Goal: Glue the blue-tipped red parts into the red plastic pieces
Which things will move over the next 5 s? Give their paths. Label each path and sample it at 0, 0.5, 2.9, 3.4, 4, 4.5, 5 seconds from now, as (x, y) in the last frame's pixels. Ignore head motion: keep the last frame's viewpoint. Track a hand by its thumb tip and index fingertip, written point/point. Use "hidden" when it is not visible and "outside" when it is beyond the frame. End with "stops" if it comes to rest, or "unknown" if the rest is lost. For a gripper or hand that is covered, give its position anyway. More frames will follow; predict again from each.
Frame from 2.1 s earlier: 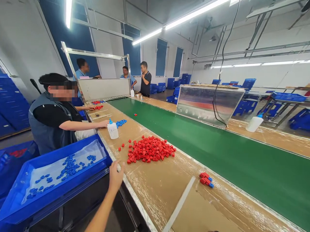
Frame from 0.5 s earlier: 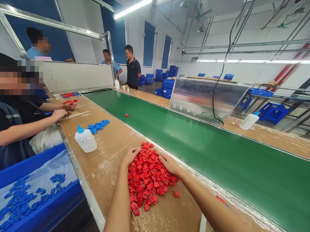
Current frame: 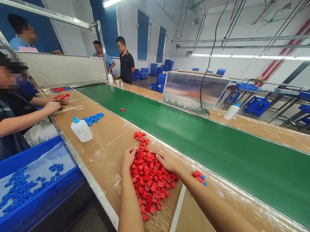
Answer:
pile of red plastic pieces: (150, 179) (152, 178) (153, 169) (153, 169) (153, 169) (151, 177) (150, 179)
blue-tipped red part: (123, 110) (123, 110) (136, 114) (143, 118) (212, 173) (276, 223) (276, 223)
left hand: (136, 146)/(138, 148) (135, 148)/(137, 148) (136, 116)/(134, 112) (143, 119)/(142, 119) (213, 178)/(215, 177) (165, 137)/(165, 134) (147, 147)/(148, 148)
right hand: (156, 155)/(152, 153) (172, 158)/(168, 153) unknown

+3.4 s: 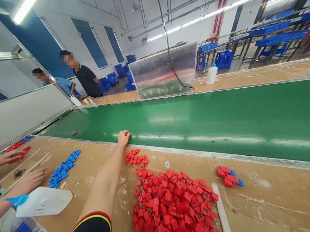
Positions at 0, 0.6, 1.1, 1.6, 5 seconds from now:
pile of red plastic pieces: (172, 202) (172, 202) (171, 213) (172, 214) (180, 218)
blue-tipped red part: (127, 133) (237, 162) outside stops
left hand: (129, 133)/(128, 133) (243, 168)/(242, 164) (163, 145)/(161, 140) (147, 170)/(149, 170) outside

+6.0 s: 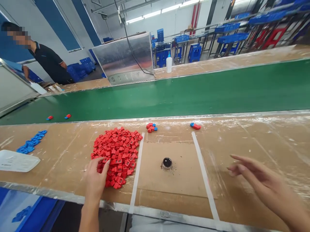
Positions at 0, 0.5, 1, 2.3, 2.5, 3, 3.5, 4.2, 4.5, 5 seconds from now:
blue-tipped red part: (195, 126) (196, 124) (199, 131) (193, 153) (181, 163) (174, 167) (173, 167) (173, 167) (172, 167) (165, 175)
hollow red plastic piece: (101, 164) (147, 174) (146, 173) (156, 178) (154, 178) (155, 180) (156, 183) (158, 184) stops
left hand: (107, 161)/(104, 160) (148, 177)/(147, 173) (148, 175)/(148, 170) (156, 179)/(160, 173) (157, 181)/(157, 170) (158, 185)/(158, 176) (160, 188)/(160, 182) (161, 189)/(161, 183) (162, 190)/(162, 182) (161, 192)/(162, 182)
right hand: (242, 168)/(236, 159) (194, 125)/(194, 120) (200, 135)/(198, 137) (197, 155)/(195, 146) (186, 166)/(182, 158) (178, 169)/(176, 165) (177, 169)/(175, 165) (177, 169)/(174, 165) (176, 168)/(174, 164) (172, 177)/(168, 170)

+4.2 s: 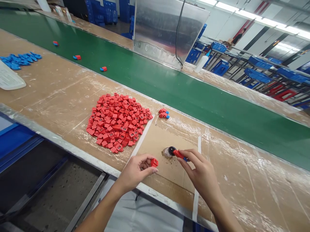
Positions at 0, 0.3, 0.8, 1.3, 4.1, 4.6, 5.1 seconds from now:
blue-tipped red part: (180, 155) (181, 154) (177, 158) (164, 166) hidden hidden hidden
blue-tipped red part: (103, 69) (103, 69) (103, 69) (103, 69) (103, 69) (103, 69) (136, 65)
left hand: (158, 169)/(157, 164) (158, 169)/(158, 163) (157, 171)/(158, 163) (157, 174)/(160, 165) (120, 156)/(121, 149) unknown
right hand: (180, 158)/(178, 153) (180, 157)/(179, 152) (178, 162)/(178, 155) (166, 171)/(164, 163) unknown

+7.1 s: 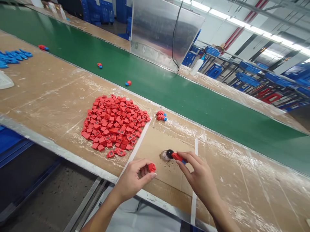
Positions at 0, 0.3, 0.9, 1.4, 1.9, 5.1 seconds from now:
blue-tipped red part: (178, 157) (177, 157) (168, 168) (160, 171) (155, 176) hidden
blue-tipped red part: (128, 83) (128, 83) (128, 83) (128, 83) (128, 83) (172, 107)
left hand: (156, 173)/(155, 169) (157, 173)/(155, 171) (156, 176)/(157, 175) (155, 176)/(158, 176) (154, 176)/(152, 181) unknown
right hand: (180, 161)/(177, 155) (179, 161)/(176, 155) (173, 173)/(172, 163) (164, 177)/(163, 167) (160, 179)/(156, 179) (171, 109)/(172, 109)

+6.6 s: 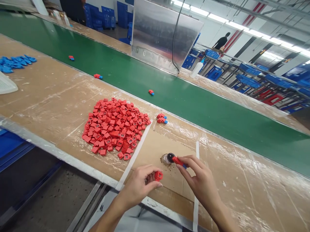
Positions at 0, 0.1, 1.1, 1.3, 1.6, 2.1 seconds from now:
blue-tipped red part: (179, 162) (179, 162) (169, 180) (168, 182) (165, 181) (164, 183)
left hand: (161, 183)/(163, 176) (161, 183)/(163, 176) (164, 188)/(166, 184) (163, 188)/(165, 187) (162, 185)/(167, 183) (162, 187)/(165, 189)
right hand: (180, 165)/(178, 161) (180, 165)/(178, 161) (171, 184)/(169, 177) (171, 185)/(168, 182) (169, 185)/(165, 185) (170, 189)/(163, 185)

